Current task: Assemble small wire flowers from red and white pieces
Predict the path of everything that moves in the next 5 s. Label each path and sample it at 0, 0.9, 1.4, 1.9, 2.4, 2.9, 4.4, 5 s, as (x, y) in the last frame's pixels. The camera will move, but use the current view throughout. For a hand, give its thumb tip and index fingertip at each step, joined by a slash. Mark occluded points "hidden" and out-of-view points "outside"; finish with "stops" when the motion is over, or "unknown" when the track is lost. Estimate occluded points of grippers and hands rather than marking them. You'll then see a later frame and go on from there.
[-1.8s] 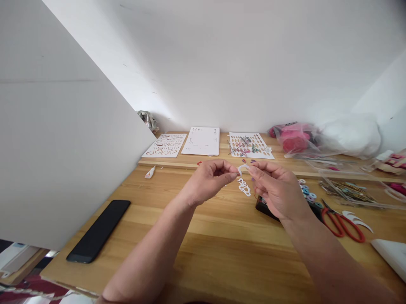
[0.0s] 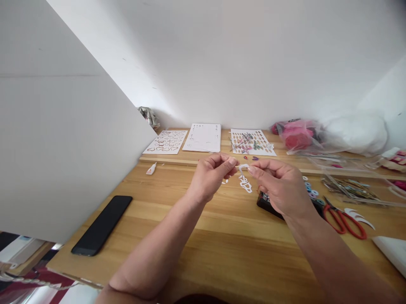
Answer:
thin wire with red and white petal pieces: (242, 166) (240, 169) (240, 172) (241, 171) (242, 172) (248, 168) (256, 169) (249, 168)
left hand: (239, 158)/(236, 166) (236, 157)/(232, 164) (237, 159)/(235, 165) (241, 163)/(239, 167) (240, 162)/(240, 167) (245, 169)/(243, 168) (237, 182)/(252, 181) (244, 172)/(248, 170)
right hand: (247, 166)/(248, 170) (246, 169)/(245, 175) (245, 172)/(247, 179) (248, 172)/(249, 179) (246, 172)/(248, 178) (254, 172)/(253, 171) (260, 174)/(257, 170) (252, 171)/(251, 171)

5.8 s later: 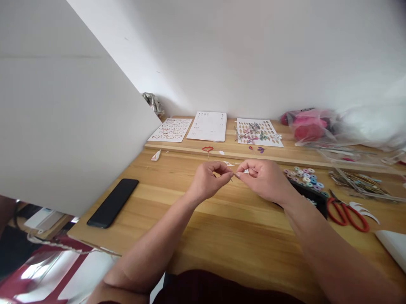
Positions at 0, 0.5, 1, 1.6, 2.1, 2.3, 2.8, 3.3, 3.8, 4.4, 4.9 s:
thin wire with red and white petal pieces: (235, 174) (224, 169) (223, 170) (233, 188) (235, 192) (237, 191) (221, 167) (225, 182) (226, 176) (219, 170) (222, 175)
left hand: (233, 173)/(231, 176) (223, 168)/(218, 173) (222, 169)/(217, 173) (230, 188)/(226, 188) (232, 193)/(228, 191) (234, 189)/(229, 190) (220, 166)/(215, 173) (226, 180)/(220, 182) (224, 173)/(221, 178) (217, 168)/(213, 173) (221, 176)/(217, 177)
right hand: (238, 174)/(241, 178) (232, 177)/(231, 173) (229, 179)/(228, 180) (234, 177)/(237, 182) (231, 181)/(232, 185) (230, 178)/(234, 181) (223, 177)/(229, 181) (229, 178)/(229, 181) (226, 176)/(231, 179) (225, 177)/(231, 183) (228, 178)/(226, 181)

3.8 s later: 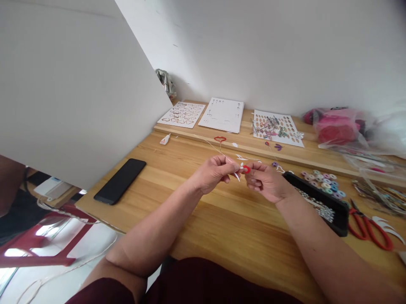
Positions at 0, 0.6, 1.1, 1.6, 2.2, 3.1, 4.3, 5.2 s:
thin wire with red and white petal pieces: (244, 170) (235, 162) (238, 169) (247, 185) (237, 160) (243, 172) (235, 160) (238, 170)
left hand: (243, 167)/(237, 171) (234, 160)/(228, 164) (236, 170)/(231, 170) (248, 183)/(240, 182) (238, 158)/(229, 164) (244, 172)/(237, 172) (235, 158)/(227, 163) (237, 168)/(231, 169)

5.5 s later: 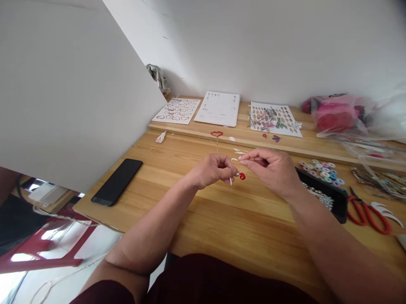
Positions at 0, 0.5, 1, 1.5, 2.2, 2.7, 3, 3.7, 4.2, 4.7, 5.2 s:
thin wire with red and white petal pieces: (240, 176) (239, 163) (231, 157) (244, 175) (239, 169) (239, 161) (232, 156) (240, 164) (237, 165) (244, 171) (232, 156)
left hand: (240, 173)/(233, 173) (238, 160)/(230, 163) (230, 156)/(225, 158) (244, 172)/(238, 172) (238, 167)/(233, 168) (237, 159)/(231, 161) (231, 154)/(226, 158) (237, 161)/(231, 163) (236, 162)/(230, 164) (243, 169)/(237, 170) (231, 154)/(225, 158)
right hand: (243, 161)/(241, 161) (237, 164)/(241, 166) (233, 169)/(239, 173) (241, 162)/(243, 166) (242, 164)/(244, 168) (237, 167)/(241, 169) (237, 171)/(244, 175) (239, 165)/(244, 168) (244, 163)/(247, 169) (239, 163)/(243, 167) (240, 164)/(247, 169)

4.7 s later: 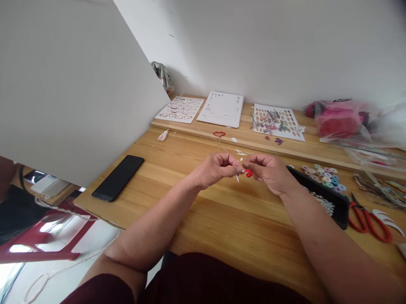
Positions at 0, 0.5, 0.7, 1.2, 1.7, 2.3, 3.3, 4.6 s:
thin wire with red and white petal pieces: (246, 172) (234, 156) (236, 158) (237, 162) (245, 176) (239, 159) (243, 171) (236, 159)
left hand: (245, 170)/(239, 171) (233, 155)/(228, 159) (235, 156)/(228, 159) (237, 160)/(230, 162) (245, 173)/(238, 174) (237, 157)/(231, 160) (244, 169)/(235, 168) (236, 157)/(229, 159)

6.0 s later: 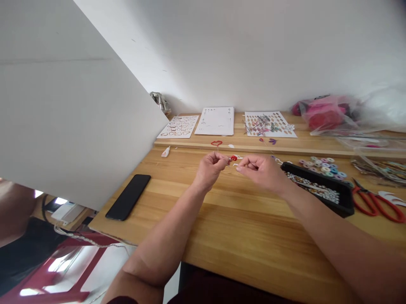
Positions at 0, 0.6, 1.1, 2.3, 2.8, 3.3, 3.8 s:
thin wire with red and white petal pieces: (233, 159) (248, 175) (233, 159) (239, 169) (240, 165) (242, 171) (240, 163)
left hand: (231, 158)/(226, 162) (245, 172)/(240, 174) (234, 158)/(228, 161) (242, 167)/(234, 169) (238, 163)/(234, 166) (243, 168)/(236, 170) (238, 162)/(233, 166)
right hand: (237, 169)/(242, 173) (243, 163)/(245, 166) (234, 171)/(242, 173) (239, 168)/(245, 171) stops

